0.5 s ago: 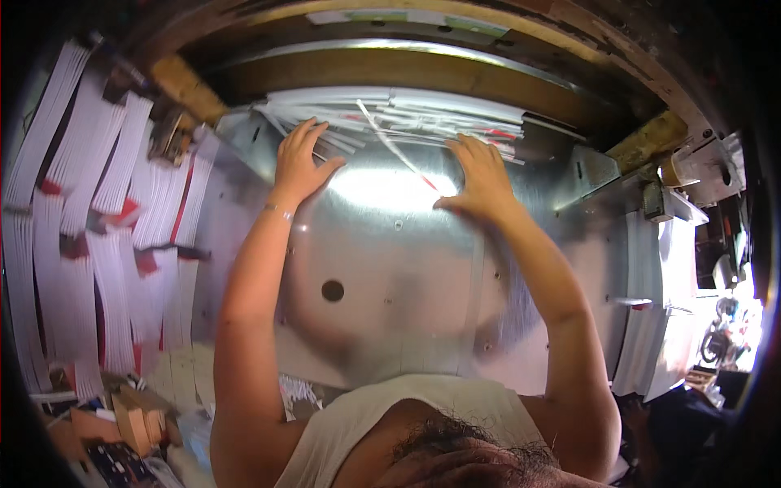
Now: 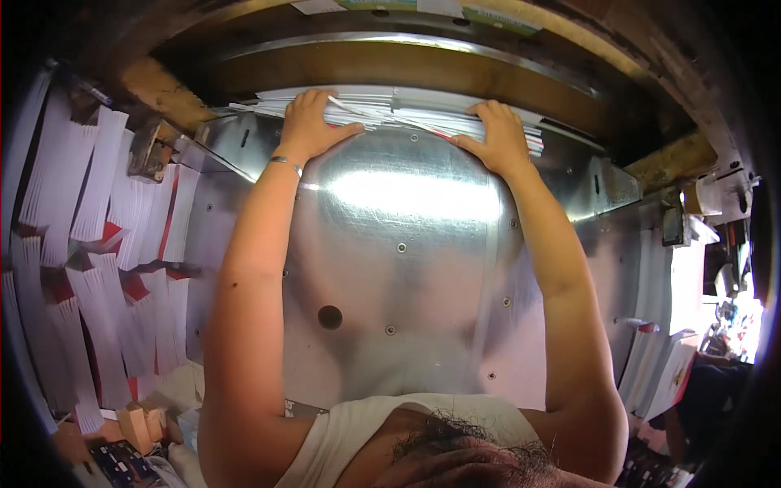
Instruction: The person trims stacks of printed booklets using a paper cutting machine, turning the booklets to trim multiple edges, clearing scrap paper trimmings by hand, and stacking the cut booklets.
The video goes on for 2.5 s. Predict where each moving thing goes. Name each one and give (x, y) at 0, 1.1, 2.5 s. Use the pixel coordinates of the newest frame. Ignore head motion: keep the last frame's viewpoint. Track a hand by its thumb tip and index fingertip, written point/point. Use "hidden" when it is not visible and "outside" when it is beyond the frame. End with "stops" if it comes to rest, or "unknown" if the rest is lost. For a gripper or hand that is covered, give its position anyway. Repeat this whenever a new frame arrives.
bunch of white and red paper trimmings: (393, 117) (371, 258) (281, 372)
left hand: (357, 130)/(333, 97) (422, 329)/(377, 257) (245, 388)/(249, 393)
right hand: (455, 141)/(474, 117) (485, 172)/(493, 158) (435, 279)/(437, 233)

